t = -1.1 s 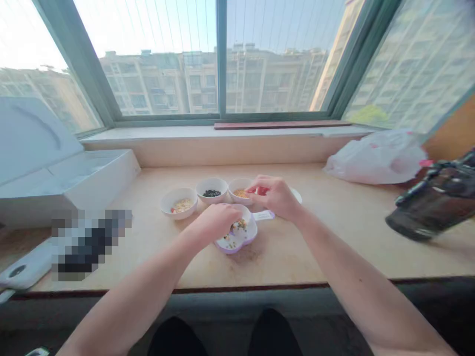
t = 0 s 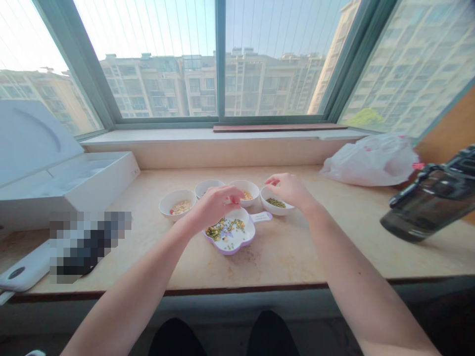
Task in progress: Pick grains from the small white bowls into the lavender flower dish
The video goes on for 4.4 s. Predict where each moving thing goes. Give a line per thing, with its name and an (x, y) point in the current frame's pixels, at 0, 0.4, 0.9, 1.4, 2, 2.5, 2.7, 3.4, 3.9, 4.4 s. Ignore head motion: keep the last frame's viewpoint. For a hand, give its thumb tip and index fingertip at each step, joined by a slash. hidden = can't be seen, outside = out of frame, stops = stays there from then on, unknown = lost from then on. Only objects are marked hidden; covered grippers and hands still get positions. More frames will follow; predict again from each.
pinch of small grains: (242, 195) (239, 189) (242, 197) (243, 193) (243, 194) (262, 179) (269, 186) hidden hidden hidden
pinch of small grains: hidden hidden hidden hidden hidden hidden (236, 209) (233, 187) (234, 195) (234, 199)
left hand: (239, 206)/(242, 203) (238, 192)/(238, 189) (240, 196)/(244, 197) (219, 220)/(224, 224) (226, 220)/(232, 228) (226, 221)/(236, 222) (228, 219)/(236, 218) (230, 190)/(229, 179) (233, 194)/(232, 179) (237, 202)/(235, 183)
right hand: (268, 187)/(265, 187) (244, 191)/(241, 194) (240, 199)/(244, 206) (241, 196)/(244, 196) (241, 196)/(243, 198) (263, 179)/(265, 187) (270, 187)/(271, 190) (259, 184)/(258, 188) (235, 202)/(235, 197) (233, 201)/(232, 201)

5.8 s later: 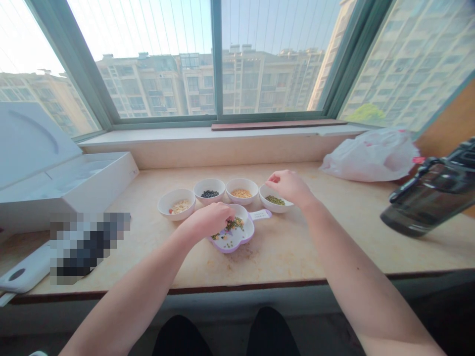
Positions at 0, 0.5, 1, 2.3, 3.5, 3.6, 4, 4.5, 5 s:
black bean: hidden hidden hidden hidden hidden hidden (225, 191) (207, 187) (209, 186)
left hand: (224, 223)/(225, 229) (226, 221)/(229, 224) (240, 204)/(233, 199) (228, 215)/(229, 224) (238, 226)/(231, 230) (237, 227)/(230, 231) (225, 197)/(224, 204) (206, 187)/(208, 193) (209, 187)/(210, 189)
right hand: (268, 184)/(268, 186) (271, 192)/(271, 196) (266, 187)/(269, 193) (259, 180)/(257, 183) (273, 192)/(272, 196) (273, 192)/(272, 197) (266, 188)/(266, 191) (229, 221)/(224, 226) unknown

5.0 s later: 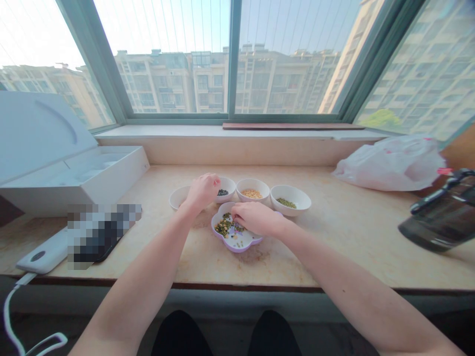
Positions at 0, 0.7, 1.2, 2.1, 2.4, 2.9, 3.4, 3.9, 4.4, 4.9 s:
pinch of small grains: hidden hidden hidden hidden (228, 214) (244, 197) (268, 182) (275, 185) (281, 191) hidden
pinch of small grains: hidden hidden hidden hidden hidden hidden hidden hidden (251, 218) (246, 190)
left hand: (219, 185)/(220, 188) (243, 188)/(248, 190) (226, 178)/(227, 183) (219, 186)/(220, 191) (222, 186)/(223, 190) (237, 197)/(238, 206) unknown

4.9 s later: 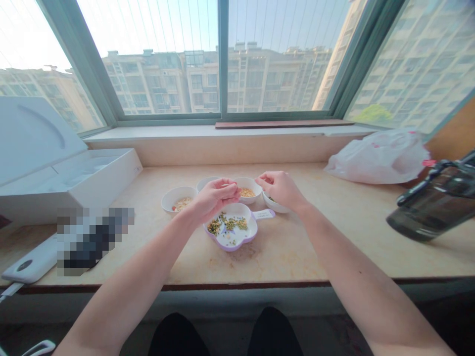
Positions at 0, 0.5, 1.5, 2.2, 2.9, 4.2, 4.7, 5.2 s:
pinch of small grains: (237, 189) (236, 195) (258, 180) (268, 180) hidden hidden hidden hidden
pinch of small grains: hidden hidden hidden (242, 207) (236, 187) (263, 172) (268, 190) hidden
left hand: (241, 187)/(236, 188) (242, 191)/(239, 191) (230, 221)/(235, 229) (234, 212)/(244, 213) (237, 188)/(233, 184) (243, 227)/(242, 228) (238, 222)/(243, 228) (244, 210)/(249, 211)
right hand: (256, 181)/(256, 186) (235, 195)/(236, 197) (257, 176)/(261, 189) (266, 179)/(271, 187) (257, 177)/(258, 183) (261, 170)/(269, 185) (268, 192)/(275, 196) (267, 184)/(271, 193)

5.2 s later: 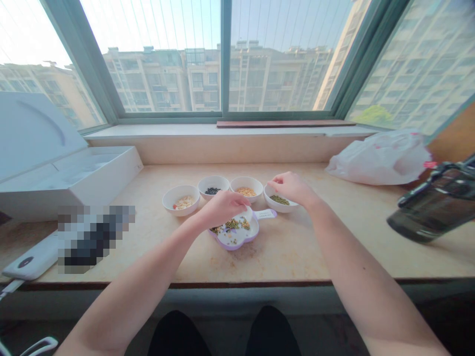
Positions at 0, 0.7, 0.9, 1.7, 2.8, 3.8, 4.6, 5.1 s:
pinch of small grains: (247, 204) (241, 192) (240, 196) (271, 178) (272, 183) hidden hidden hidden
pinch of small grains: hidden hidden hidden hidden (241, 204) (237, 196) (270, 182) (273, 187)
left hand: (246, 209)/(250, 210) (242, 191)/(242, 188) (245, 195)/(239, 192) (230, 225)/(235, 232) (239, 207)/(244, 209) (248, 192)/(242, 190) (234, 244)/(237, 243) (238, 233)/(236, 236)
right hand: (268, 184)/(272, 192) (247, 188)/(245, 188) (239, 198)/(239, 198) (273, 180)/(270, 183) (275, 185)/(272, 186) (237, 198)/(238, 199) (273, 183)/(271, 187) (275, 190)/(274, 191)

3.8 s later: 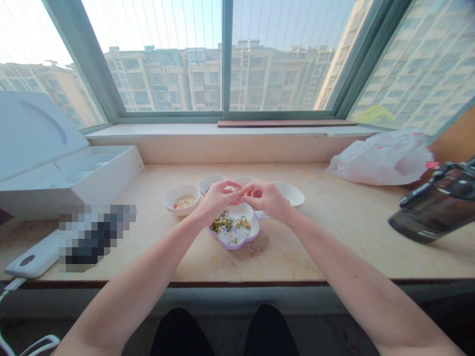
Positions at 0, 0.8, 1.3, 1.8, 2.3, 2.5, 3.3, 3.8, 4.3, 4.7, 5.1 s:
pinch of small grains: (238, 196) (271, 181) (274, 186) hidden hidden hidden hidden hidden hidden hidden hidden
pinch of small grains: hidden hidden (240, 228) (240, 189) (241, 193) (241, 194) (274, 182) (272, 181) hidden hidden hidden
pinch of small grains: hidden hidden hidden hidden hidden hidden hidden (243, 200) (241, 192) (243, 191) (248, 191)
left hand: (249, 191)/(243, 190) (234, 243)/(238, 243) (239, 233)/(237, 236) (247, 189)/(238, 198) (249, 190)/(241, 198) (250, 191)/(240, 200) (235, 244)/(236, 246) (244, 201)/(238, 209) (249, 189)/(239, 198) (245, 196)/(238, 206) (236, 241)/(235, 238)
right hand: (238, 198)/(239, 199) (274, 182)/(272, 187) (276, 190)/(275, 190) (250, 186)/(249, 188) (238, 198)/(239, 194) (239, 195)/(240, 196) (275, 183)/(275, 189) (273, 182)/(271, 183) (240, 198)/(239, 194) (242, 193)/(243, 195) (245, 193)/(250, 192)

